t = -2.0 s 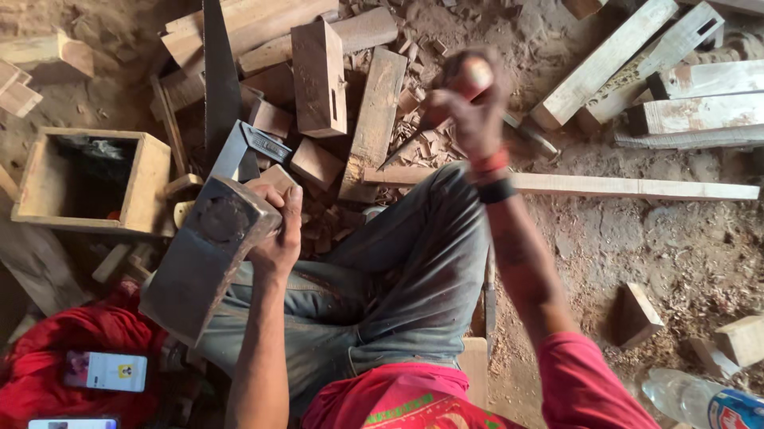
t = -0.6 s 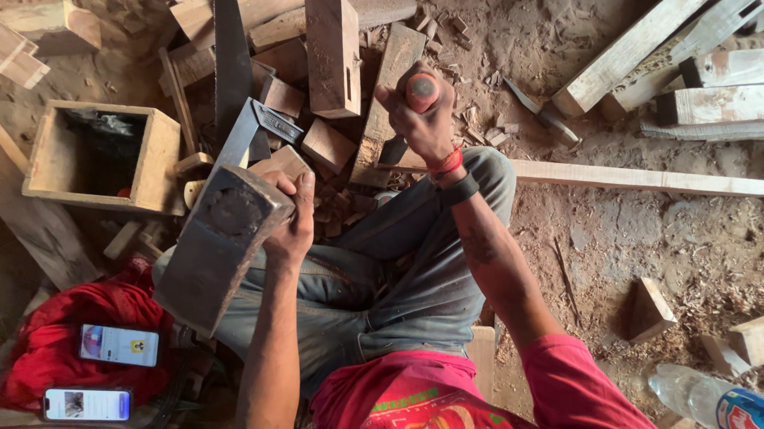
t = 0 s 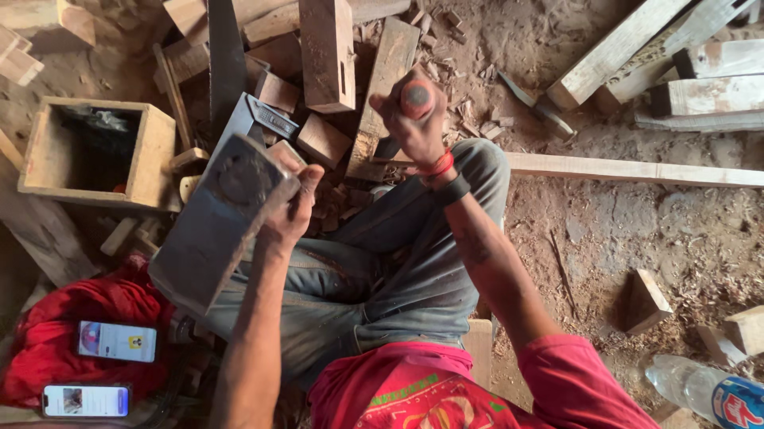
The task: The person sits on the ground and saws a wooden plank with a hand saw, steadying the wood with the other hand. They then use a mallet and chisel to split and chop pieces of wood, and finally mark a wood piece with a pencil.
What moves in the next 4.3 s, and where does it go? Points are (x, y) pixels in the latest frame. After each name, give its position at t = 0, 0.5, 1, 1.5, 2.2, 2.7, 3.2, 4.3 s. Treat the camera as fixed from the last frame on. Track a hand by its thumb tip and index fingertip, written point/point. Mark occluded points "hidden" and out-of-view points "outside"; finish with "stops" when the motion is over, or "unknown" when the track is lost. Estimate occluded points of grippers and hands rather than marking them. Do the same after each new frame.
long-handled adze with steel head: (227, 220) (322, 148) (329, 146) (324, 173) (332, 133) (232, 213) (218, 228) (234, 211)
red-handled chisel: (408, 113) (384, 155) hidden hidden hidden (421, 94) (410, 96) (408, 104)
left hand: (320, 170)/(309, 189) (340, 163)/(327, 134) (351, 173)/(338, 140) (343, 175)/(335, 140) (367, 165)/(345, 141) (320, 167)/(317, 181) (306, 175)/(299, 182) (327, 172)/(318, 176)
right hand: (376, 95)/(394, 98) (379, 111)/(381, 111) (372, 130)/(389, 107) (390, 120)/(375, 113) (385, 112)/(399, 90) (397, 69)/(417, 55) (380, 72)/(397, 75) (376, 83)/(397, 89)

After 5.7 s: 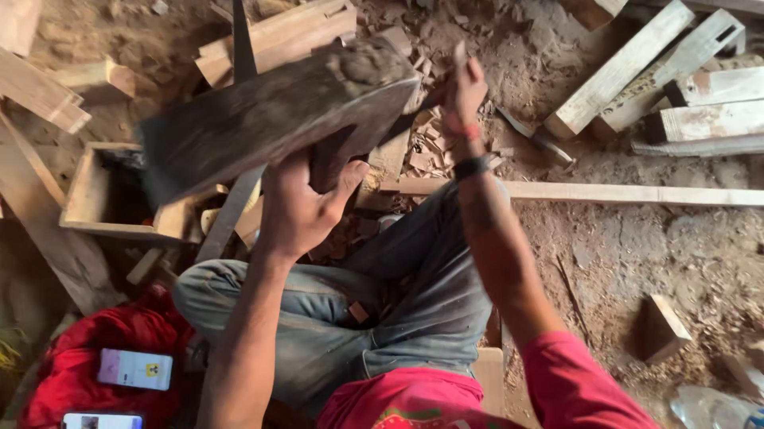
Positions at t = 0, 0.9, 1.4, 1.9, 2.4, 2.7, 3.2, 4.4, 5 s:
long-handled adze with steel head: (292, 129) (240, 213) (259, 219) (276, 233) (357, 137) (381, 180) (378, 162) (363, 120) (383, 125)
red-handled chisel: (427, 105) (449, 104) stops
long wooden plank: (579, 192) (572, 191) (576, 202) (577, 201) (566, 208) (566, 208) (562, 209) stops
left hand: (358, 171)/(337, 150) (317, 184)/(316, 199) (331, 192)/(325, 197) (355, 212)/(348, 209) (353, 189)/(360, 194) (386, 197)/(383, 210) (383, 177)/(377, 186) (363, 179)/(363, 187) (381, 174)/(378, 186)
right hand: (452, 57)/(446, 70) (490, 183)/(494, 161) (503, 186)/(508, 168) (500, 182)/(510, 166) (498, 194)/(512, 182) (498, 201)/(515, 188) (499, 204)/(516, 189) (498, 206)/(518, 193) (498, 210)/(516, 193)

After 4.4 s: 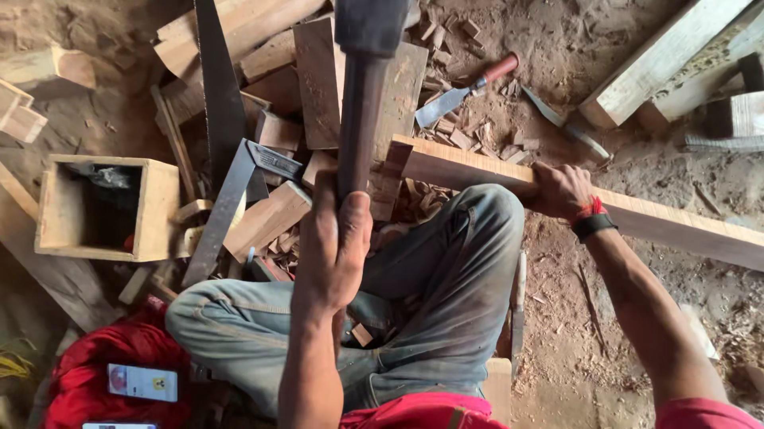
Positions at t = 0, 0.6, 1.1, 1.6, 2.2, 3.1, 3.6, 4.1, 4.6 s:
long-handled adze with steel head: (358, 131) (382, 138) (377, 135) (374, 140) (354, 224) (358, 213) (355, 214) (368, 182) (390, 154)
long wooden plank: (585, 205) (588, 205) (585, 204) (584, 206) (590, 197) (600, 206) (603, 210) (592, 223) (588, 227)
left hand: (359, 208)/(360, 210) (380, 203)/(378, 211) (376, 202)/(379, 208) (371, 204)/(371, 203) (360, 252)/(359, 266) (359, 239)/(360, 246) (358, 234)/(357, 247) (363, 224)/(365, 225) (378, 215)/(376, 212)
right hand: (517, 196)/(540, 181) (516, 200)/(538, 180) (514, 198)/(538, 179) (518, 197)/(542, 181) (536, 191)/(546, 166) (525, 196)/(538, 167) (516, 166)/(521, 143) (511, 190)/(517, 166) (514, 194)/(520, 180)

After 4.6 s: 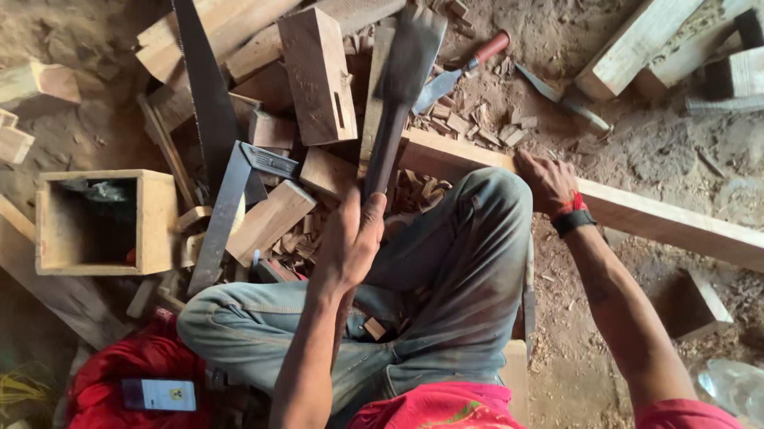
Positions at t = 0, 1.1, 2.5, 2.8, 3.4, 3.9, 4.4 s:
long-handled adze with steel head: (387, 143) (403, 123) (386, 192) (382, 132) (398, 171) (396, 173) (342, 260)
left hand: (379, 206)/(377, 203) (373, 205)/(370, 204) (379, 209)/(378, 214) (364, 205)/(369, 212) (381, 205)/(380, 217) (377, 206)/(376, 220) (330, 290)/(316, 270)
right hand: (513, 174)/(519, 159) (510, 175)/(518, 164) (510, 172)/(519, 163) (512, 171)/(522, 166) (512, 176)/(518, 161) (509, 177)/(520, 164) (502, 170)/(500, 133)

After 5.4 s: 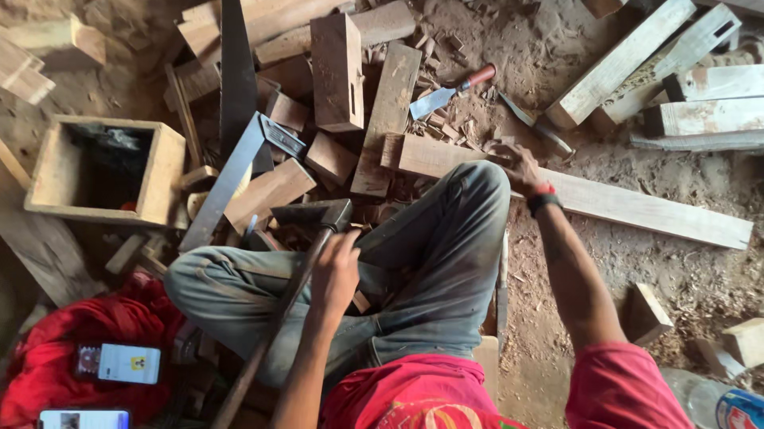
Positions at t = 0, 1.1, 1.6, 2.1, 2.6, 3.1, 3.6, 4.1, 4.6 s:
long-handled adze with steel head: (304, 272) (310, 252) stops
blue tape measure: hidden (382, 208) (408, 214) (420, 213) (404, 178) (398, 134) stops
light blue pencil: hidden hidden (247, 212) (285, 201) (376, 214) (368, 185) (360, 194) (362, 179) (372, 180)
left hand: (355, 250)/(355, 232) (378, 210)/(403, 198) (294, 213)/(278, 188) (280, 187)/(278, 182) (389, 185)/(387, 192) (387, 174)/(383, 186) (343, 168)/(362, 171) (374, 163)/(372, 160) (383, 165)/(381, 158)
right hand: (487, 168)/(493, 146) (471, 210)/(481, 192) (423, 190)/(403, 192) (439, 198)/(414, 191) (398, 191)/(391, 175) (392, 135)/(402, 134) (392, 138)/(397, 137) (392, 140)/(397, 136) (391, 145)/(398, 136)

